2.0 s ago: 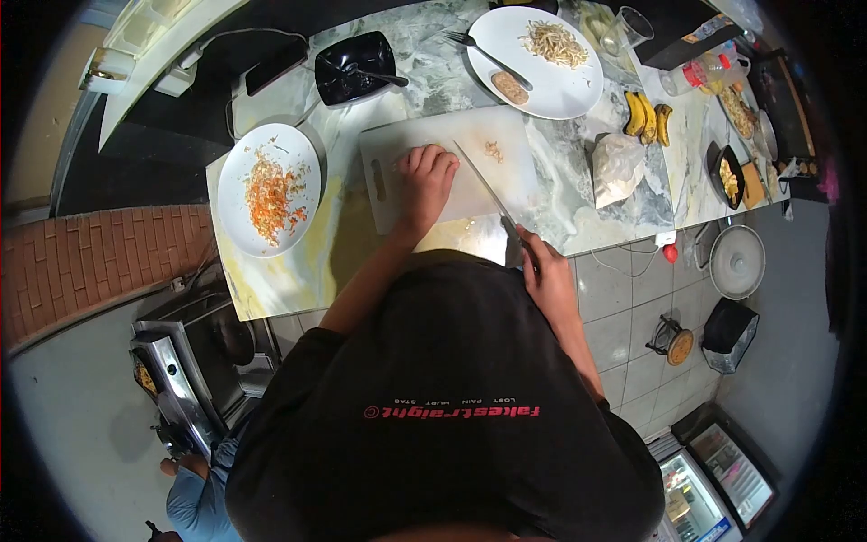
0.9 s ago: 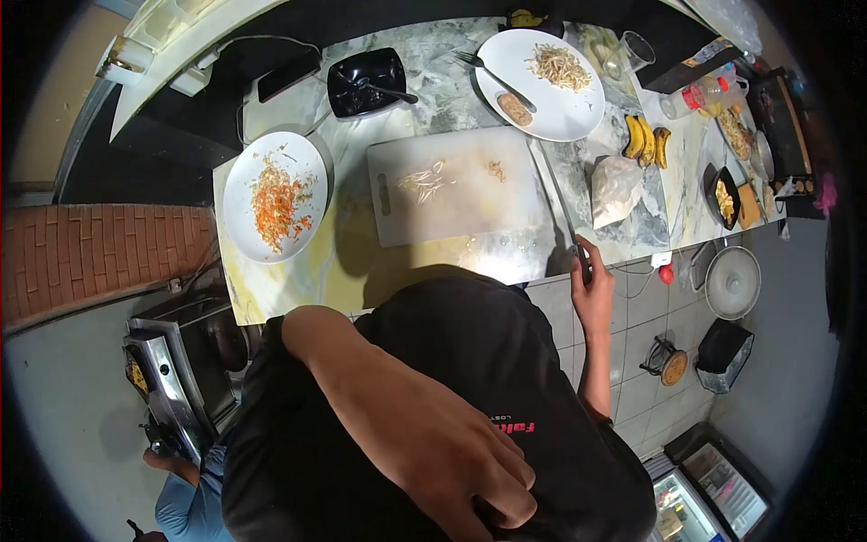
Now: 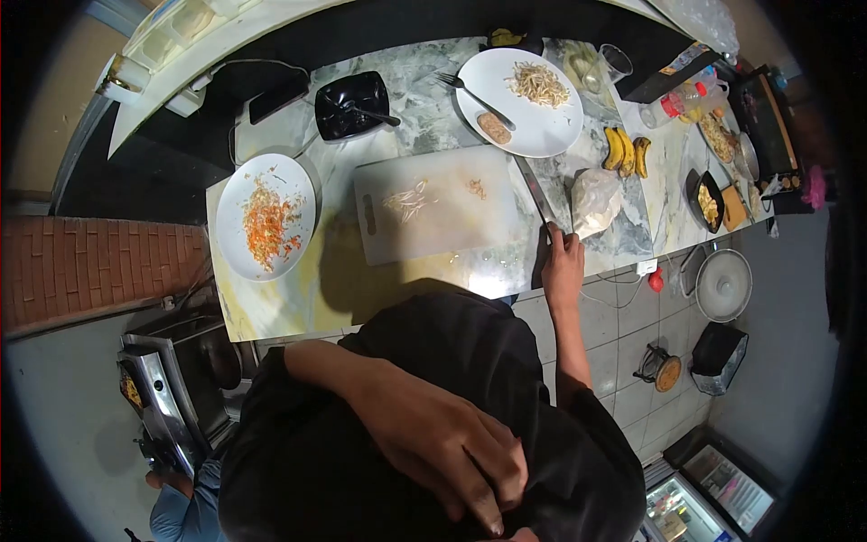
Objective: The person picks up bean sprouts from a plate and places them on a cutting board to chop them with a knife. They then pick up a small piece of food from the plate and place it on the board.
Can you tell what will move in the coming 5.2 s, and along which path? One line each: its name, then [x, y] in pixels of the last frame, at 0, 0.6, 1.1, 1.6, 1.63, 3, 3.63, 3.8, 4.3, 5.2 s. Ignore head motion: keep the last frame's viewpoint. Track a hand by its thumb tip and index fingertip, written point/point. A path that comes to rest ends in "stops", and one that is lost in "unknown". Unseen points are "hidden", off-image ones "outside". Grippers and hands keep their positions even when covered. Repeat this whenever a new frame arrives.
long kitchen knife: [542, 210] [546, 214] [546, 214] [546, 214] [546, 214] [543, 213] [513, 229] [487, 232] [482, 237] [474, 240]
pale bean sprout: hidden hidden hidden [557, 119] [549, 127] [423, 192] [443, 194] stops
left hand: [446, 528]/[482, 525] [447, 503]/[485, 506] [432, 454]/[471, 452] [419, 215]/[421, 206] [421, 211]/[422, 200] [433, 207]/[433, 205] [442, 207]/[445, 194] [445, 203]/[449, 186] [442, 208]/[443, 184] [442, 207]/[437, 179]
right hand: [555, 251]/[554, 224] [590, 126]/[582, 112] [573, 105]/[570, 100] [554, 106]/[549, 106] [548, 111]/[542, 112] [557, 254]/[569, 243] [544, 284]/[550, 269] [510, 285]/[513, 260] [508, 287]/[504, 260] [506, 294]/[499, 270]

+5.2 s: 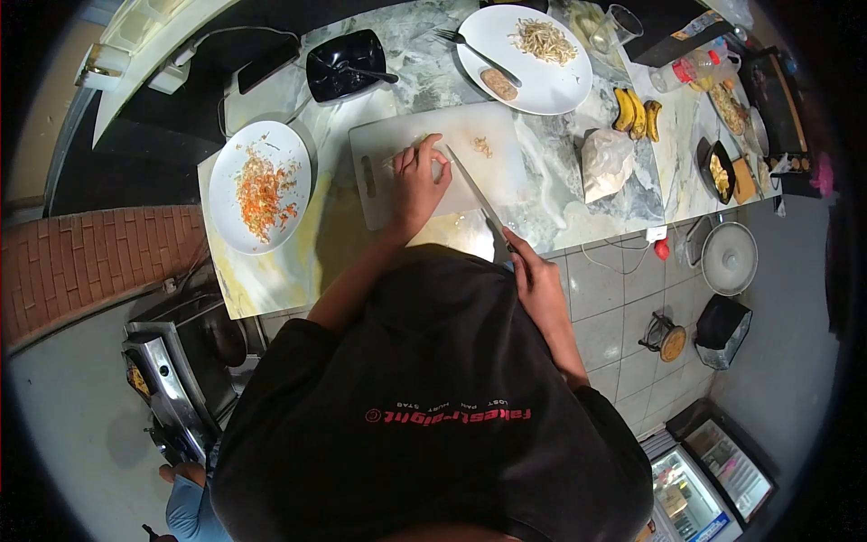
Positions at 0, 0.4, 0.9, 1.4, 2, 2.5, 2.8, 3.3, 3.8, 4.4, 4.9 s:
long kitchen knife: [481, 201] [483, 202] [485, 195] [501, 185] [577, 174] [566, 157] [560, 157] [529, 151] [511, 183] [495, 194] [502, 196]
pale bean sprout: hidden hidden hidden hidden hidden [512, 36] [503, 36] [460, 114] [444, 154] [442, 164] [445, 166]
left hand: [445, 167]/[440, 137] [446, 167]/[443, 138] [429, 162]/[431, 141] [424, 157]/[424, 147] [503, 46]/[502, 37] [509, 38]/[502, 34] [493, 34]/[488, 32] [457, 117]/[454, 109] [439, 164]/[443, 153] [430, 179]/[428, 166] [433, 179]/[431, 168]
right hand: [516, 257]/[508, 232] [515, 255]/[506, 229] [518, 255]/[509, 225] [528, 241]/[525, 215] [571, 228]/[576, 214] [565, 210]/[567, 198] [560, 210]/[561, 198] [541, 213]/[544, 196] [525, 243]/[527, 225] [524, 251]/[523, 227] [529, 252]/[529, 228]

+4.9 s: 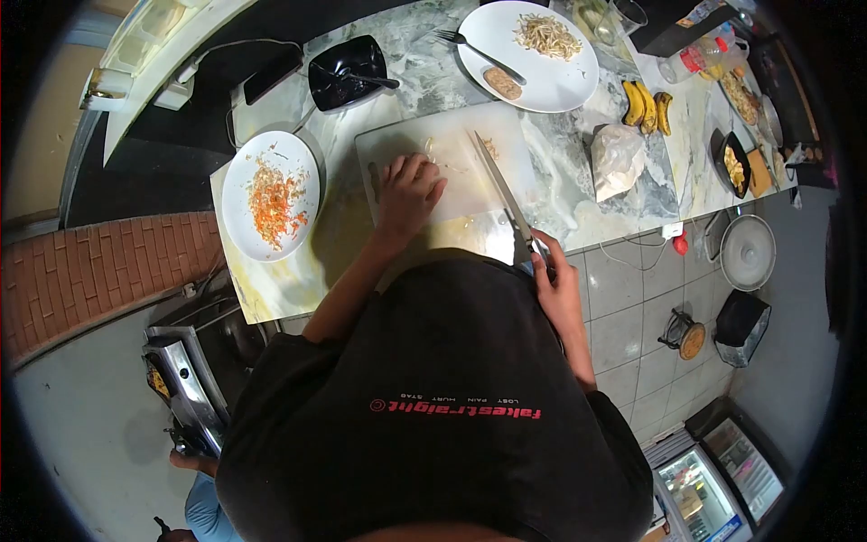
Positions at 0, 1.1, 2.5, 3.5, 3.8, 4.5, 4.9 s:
long kitchen knife: [508, 199] [489, 197] [514, 188] [566, 156] stops
pale bean sprout: hidden hidden hidden [518, 30] [513, 31] [500, 36] [501, 43]
left hand: [439, 183]/[436, 172] [454, 167]/[453, 165] [431, 165]/[432, 159] [509, 33]/[512, 32] [512, 37]/[515, 31] [496, 26]/[499, 27] [506, 47]/[496, 37]
right hand: [537, 255]/[536, 230] [524, 250]/[518, 224] [533, 243]/[533, 214] [573, 210]/[577, 189] [572, 204]/[576, 182] [570, 215]/[575, 189] [573, 213]/[579, 185]

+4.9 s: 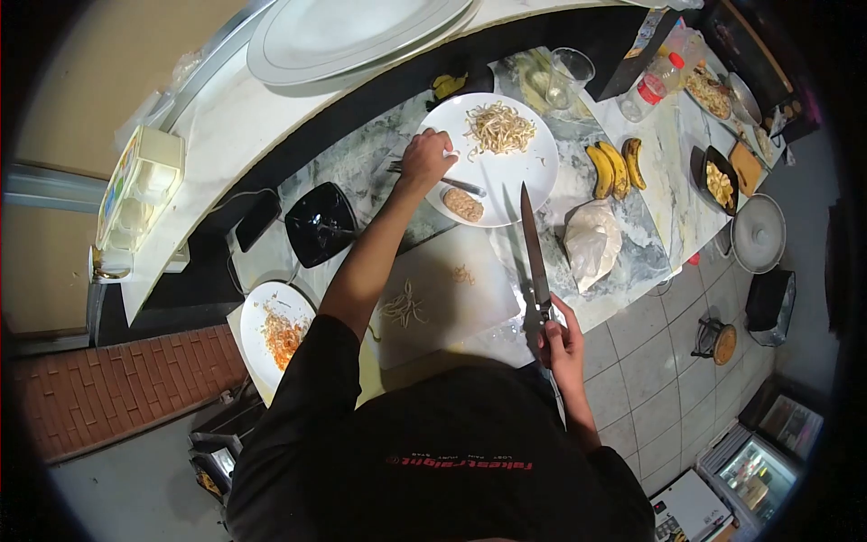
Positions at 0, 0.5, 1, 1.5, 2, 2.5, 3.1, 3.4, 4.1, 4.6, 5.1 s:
long kitchen knife: [536, 266] [536, 265] [527, 268] [467, 314] [461, 320] [455, 326] [455, 325] [461, 319] [466, 327] [487, 302] [541, 277]
pale bean sprout: [454, 153] [457, 138] [452, 151] [429, 296] [425, 305] [434, 308] [437, 310] hidden hidden hidden hidden
left hand: [459, 157]/[448, 148] [456, 139]/[454, 132] [445, 160]/[442, 153] [433, 301]/[424, 302] [431, 320]/[425, 309] [442, 324]/[433, 306] [444, 320]/[433, 306] [434, 316]/[430, 306] [425, 300]/[420, 284] [419, 284]/[413, 270] [473, 157]/[464, 152]
right hand: [549, 325]/[552, 294] [549, 326]/[550, 295] [543, 329]/[544, 301] [510, 360]/[500, 338] [503, 360]/[492, 338] [499, 369]/[485, 347] [500, 365]/[483, 343] [507, 364]/[491, 340] [504, 365]/[493, 343] [520, 357]/[516, 331] [553, 337]/[557, 309]

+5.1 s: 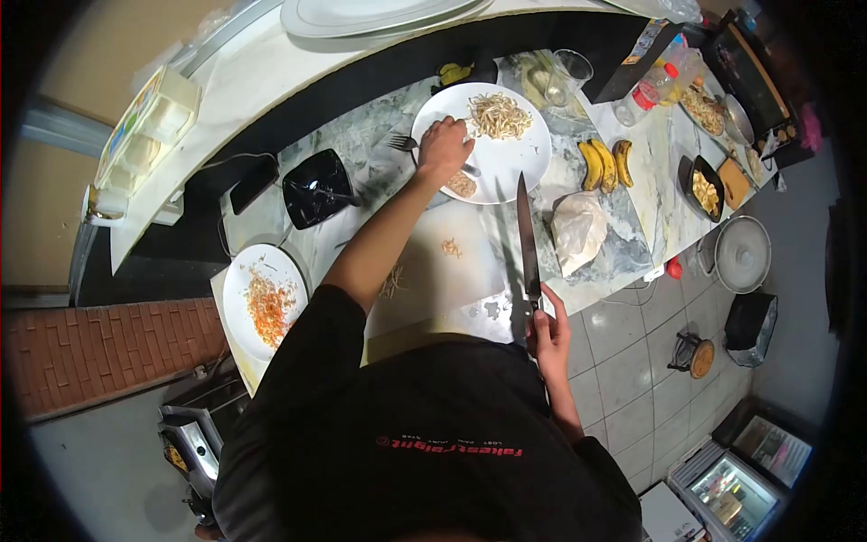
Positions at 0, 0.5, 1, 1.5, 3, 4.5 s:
long kitchen knife: [528, 253] [535, 253] [471, 270] [452, 294] [454, 301] [502, 267]
pale bean sprout: [470, 131] [464, 122] [423, 234] [423, 272] [419, 266] hidden
left hand: [471, 139]/[463, 134] [457, 137]/[459, 127] [420, 237]/[420, 235] [423, 277]/[419, 269] [420, 269]/[414, 259] [395, 315]/[387, 303]
right hand: [537, 312]/[542, 286] [542, 308]/[548, 284] [503, 322]/[499, 296] [492, 337]/[482, 314] [495, 340]/[483, 321] [535, 315]/[526, 292]

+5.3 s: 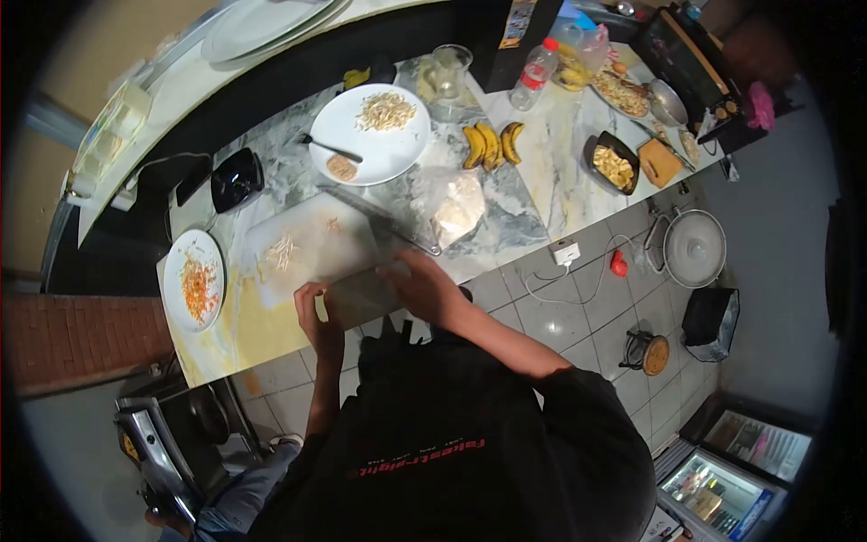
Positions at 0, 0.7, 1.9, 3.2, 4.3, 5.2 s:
left hand: [328, 292]/[323, 284] [310, 326]/[339, 317] [284, 352]/[310, 345] [496, 273]/[501, 280] [567, 238]/[568, 244] [569, 235]/[569, 243]
right hand: [404, 283]/[385, 264] [357, 339]/[350, 319] [323, 366]/[313, 331] [682, 191]/[677, 186] [690, 145]/[692, 143] [658, 115]/[658, 110]

